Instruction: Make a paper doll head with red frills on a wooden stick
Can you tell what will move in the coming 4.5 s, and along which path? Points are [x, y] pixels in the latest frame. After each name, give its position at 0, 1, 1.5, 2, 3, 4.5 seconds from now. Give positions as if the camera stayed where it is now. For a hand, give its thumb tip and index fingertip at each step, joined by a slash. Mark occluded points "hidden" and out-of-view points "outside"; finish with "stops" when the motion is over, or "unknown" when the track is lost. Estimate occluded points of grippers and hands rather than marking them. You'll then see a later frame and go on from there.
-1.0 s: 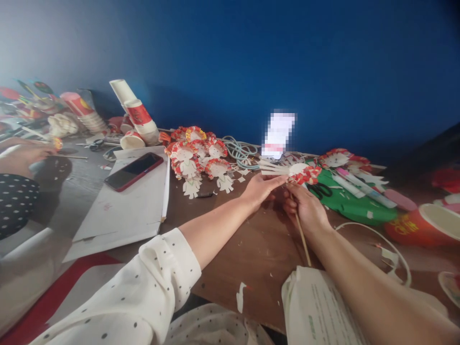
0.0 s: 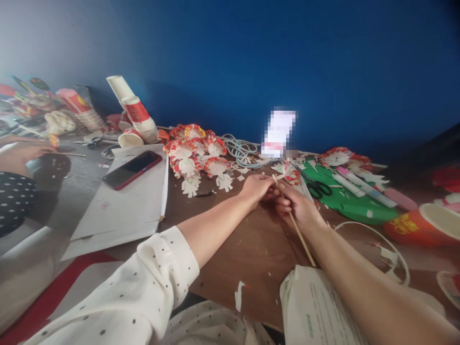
paper doll head with red frills: [289, 174] [303, 180] [300, 179] [296, 176] [311, 183] [308, 186]

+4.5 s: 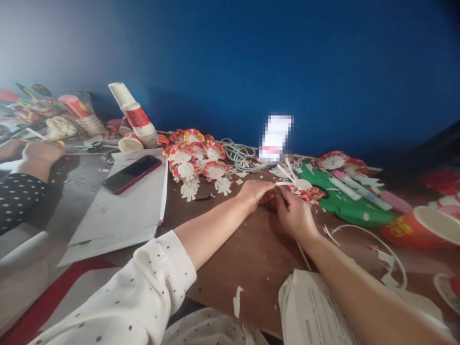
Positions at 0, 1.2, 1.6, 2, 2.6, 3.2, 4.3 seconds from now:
paper doll head with red frills: [305, 190] [263, 187] [295, 178] [304, 187] [309, 183] [303, 184] [303, 181]
right hand: [277, 195]/[270, 192] [276, 192]/[270, 185] [280, 188]/[281, 194] [277, 191]/[270, 195] [276, 191]/[272, 182] [275, 190]/[269, 187] [277, 192]/[272, 197]

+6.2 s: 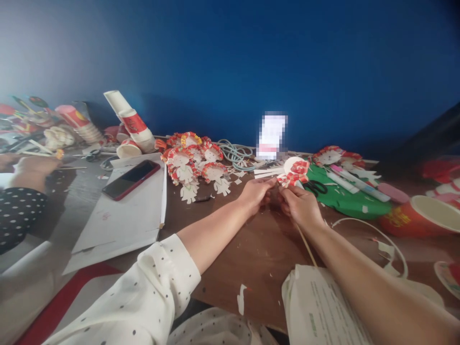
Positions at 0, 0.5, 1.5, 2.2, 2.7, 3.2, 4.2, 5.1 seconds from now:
paper doll head with red frills: [294, 171] [294, 171] [294, 170] [281, 171] [286, 172] stops
left hand: [280, 178]/[277, 184] [275, 179]/[276, 181] [279, 177]/[275, 183] [273, 180]/[275, 181] [276, 175]/[270, 181] [278, 174]/[271, 182] [262, 166]/[259, 175] [275, 178]/[272, 181]
right hand: [277, 186]/[282, 196] [274, 190]/[275, 193] [279, 186]/[283, 192] [272, 190]/[271, 189] [275, 188]/[274, 184] [275, 188]/[273, 182] [279, 188]/[276, 190] [276, 185]/[274, 181]

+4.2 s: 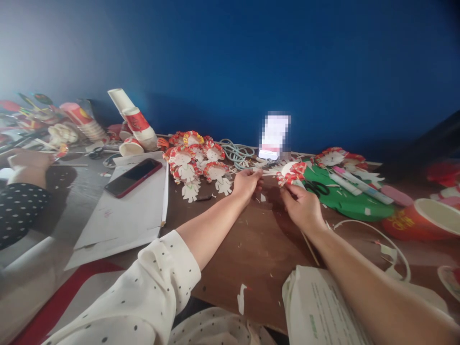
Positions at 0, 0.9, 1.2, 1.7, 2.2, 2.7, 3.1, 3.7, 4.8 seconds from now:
thin wooden stick: [300, 230] [299, 227] [299, 228] [297, 229] [299, 225] [299, 227] [298, 234] [298, 227] [296, 220]
paper doll head with red frills: [292, 173] [290, 173] [303, 181] [295, 179] [296, 181] [295, 179] [297, 185] [296, 177] [303, 181]
left hand: [264, 166]/[261, 175] [277, 179]/[274, 182] [279, 180]/[274, 182] [278, 178]/[274, 183] [278, 179]/[274, 182] [281, 180]/[278, 182] [281, 182]/[279, 186] [282, 180]/[276, 186] [285, 183]/[281, 186]
right hand: [281, 188]/[278, 190] [278, 186]/[276, 181] [283, 184]/[280, 178] [278, 188]/[274, 182] [281, 187]/[276, 180] [279, 189]/[274, 183] [278, 192]/[273, 184] [279, 190]/[275, 182] [284, 191]/[281, 187]

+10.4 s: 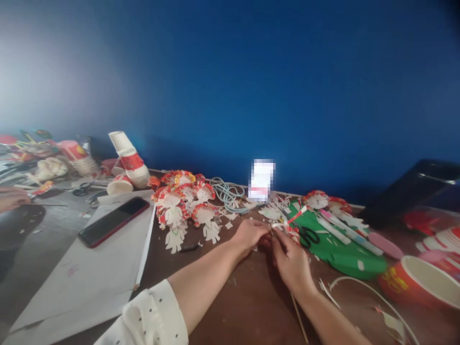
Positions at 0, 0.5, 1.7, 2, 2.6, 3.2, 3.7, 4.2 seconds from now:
thin wooden stick: [290, 290] [288, 281] [287, 286] [285, 281] [288, 279] [286, 282] stops
paper doll head with red frills: [289, 230] [286, 225] [285, 225] [283, 222] [287, 222] stops

